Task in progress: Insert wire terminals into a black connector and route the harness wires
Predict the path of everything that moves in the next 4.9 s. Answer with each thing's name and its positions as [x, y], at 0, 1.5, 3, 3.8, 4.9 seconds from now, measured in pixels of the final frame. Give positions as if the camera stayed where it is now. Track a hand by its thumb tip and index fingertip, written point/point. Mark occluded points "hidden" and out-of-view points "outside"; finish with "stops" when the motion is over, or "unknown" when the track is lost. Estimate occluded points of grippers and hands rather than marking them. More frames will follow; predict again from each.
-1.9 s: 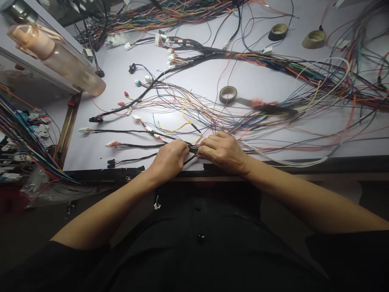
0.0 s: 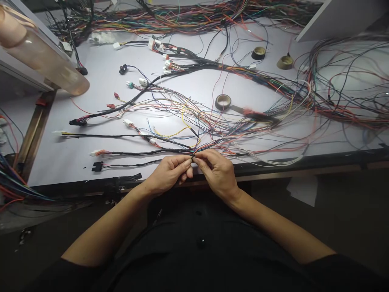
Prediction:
right hand: [197, 159]/[194, 158] [198, 154]/[198, 156] [200, 153]/[204, 166] [196, 158]/[201, 162] [201, 157]/[199, 164]

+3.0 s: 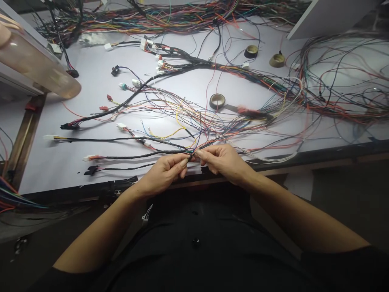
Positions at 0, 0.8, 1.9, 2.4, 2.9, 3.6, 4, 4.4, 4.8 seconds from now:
left hand: [191, 162]/[188, 173] [190, 166]/[187, 177] [189, 166]/[194, 169] [193, 159]/[190, 173] [198, 155]/[194, 166] [191, 157]/[192, 159] [196, 156]/[198, 162] [197, 158]/[193, 167] [192, 168]/[197, 166]

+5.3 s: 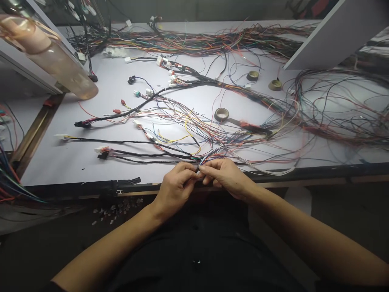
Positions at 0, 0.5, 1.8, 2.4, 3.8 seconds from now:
multicolored wire harness with connectors: [199, 162] [197, 161] [193, 159] [191, 160] [192, 163]
left hand: [195, 176]/[201, 178] [193, 168]/[187, 163] [191, 168]/[190, 167] [183, 168]/[185, 168] [186, 177]/[193, 173]
right hand: [197, 166]/[199, 176] [197, 168]/[198, 175] [196, 163]/[197, 165] [196, 183]/[203, 188] [193, 170]/[194, 177]

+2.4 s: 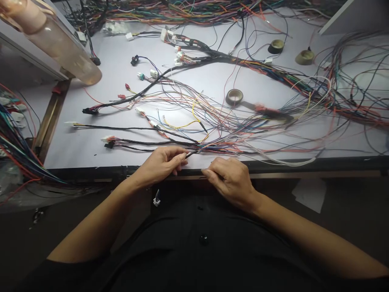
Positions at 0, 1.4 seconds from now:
left hand: [190, 156]/[191, 156] [193, 165]/[200, 161]
right hand: [203, 171]/[210, 177] [200, 158]/[201, 166]

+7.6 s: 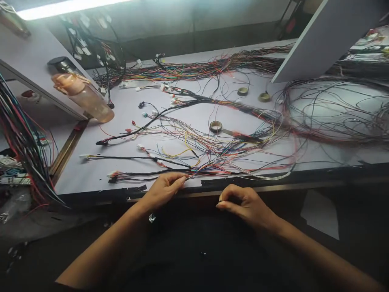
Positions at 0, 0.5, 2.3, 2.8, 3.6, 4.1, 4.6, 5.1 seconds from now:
left hand: [188, 179]/[190, 179] [190, 183]/[193, 185] [184, 188]/[188, 180] [180, 186]/[186, 177] [241, 208]/[257, 209] [261, 224]/[270, 227] [252, 226]/[263, 228] [244, 222]/[255, 221]
right hand: [219, 205]/[223, 205] [214, 208]/[223, 218] [304, 220]/[305, 224] [351, 176]/[335, 179] [259, 196]/[240, 189] [345, 198]/[317, 200] [318, 220]/[314, 216] [335, 209]/[326, 210]

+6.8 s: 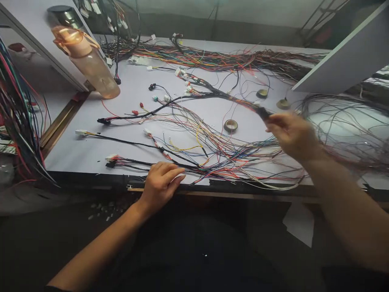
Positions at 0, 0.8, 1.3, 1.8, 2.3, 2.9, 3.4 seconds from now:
thread snips with red and black handle: [263, 114] [203, 172] [208, 176] [200, 176] [200, 177] [196, 177] [196, 177]
left hand: [183, 177]/[186, 171] [184, 176]/[188, 175] [183, 184]/[188, 179] [184, 185]/[189, 179] [184, 191]/[190, 180] stops
right hand: [267, 125]/[266, 121] [209, 180]/[208, 179] [215, 176]/[217, 178] [214, 177]/[214, 180] [213, 177]/[214, 180] [210, 176]/[210, 179] [210, 175]/[210, 179]

